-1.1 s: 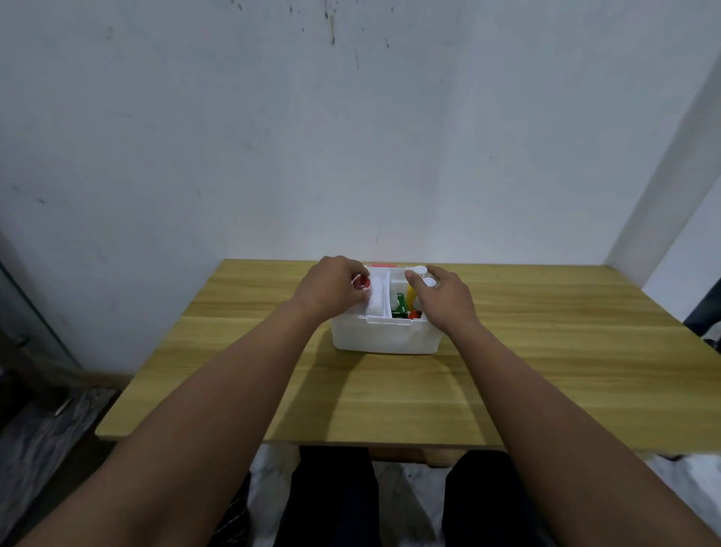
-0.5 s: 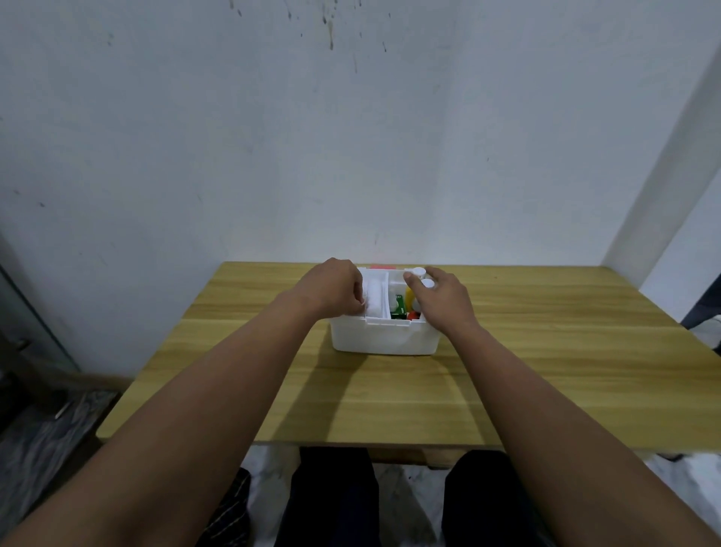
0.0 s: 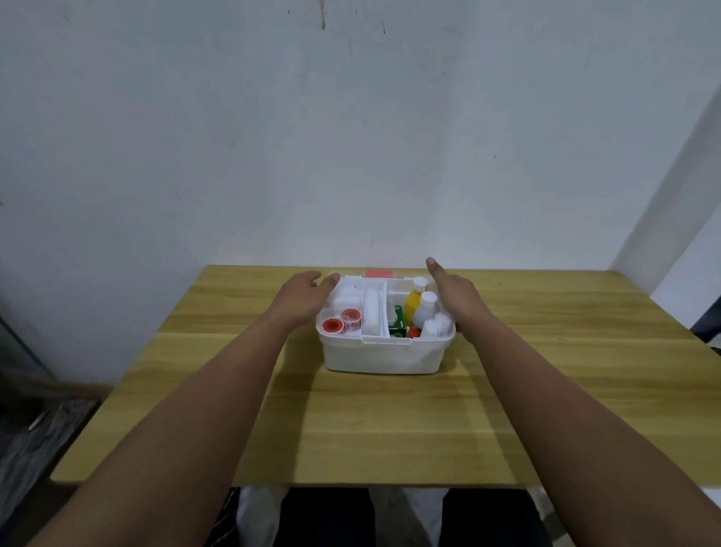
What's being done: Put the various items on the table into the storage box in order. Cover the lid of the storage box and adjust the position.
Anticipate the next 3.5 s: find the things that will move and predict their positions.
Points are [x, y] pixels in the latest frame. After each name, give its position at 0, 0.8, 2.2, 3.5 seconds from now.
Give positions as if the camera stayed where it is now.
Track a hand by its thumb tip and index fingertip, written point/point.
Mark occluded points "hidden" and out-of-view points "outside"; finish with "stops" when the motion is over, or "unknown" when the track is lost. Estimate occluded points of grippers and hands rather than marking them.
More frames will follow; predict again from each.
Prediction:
white first aid box with clear hinged lid: [384, 332] [385, 326] [384, 335] [393, 266]
left hand: [340, 273]/[325, 276] [337, 212]/[334, 234] [350, 316]/[328, 282] [368, 251]/[345, 233]
right hand: [431, 260]/[432, 286] [422, 215]/[423, 237] [402, 337]/[444, 295] [413, 254]/[442, 247]

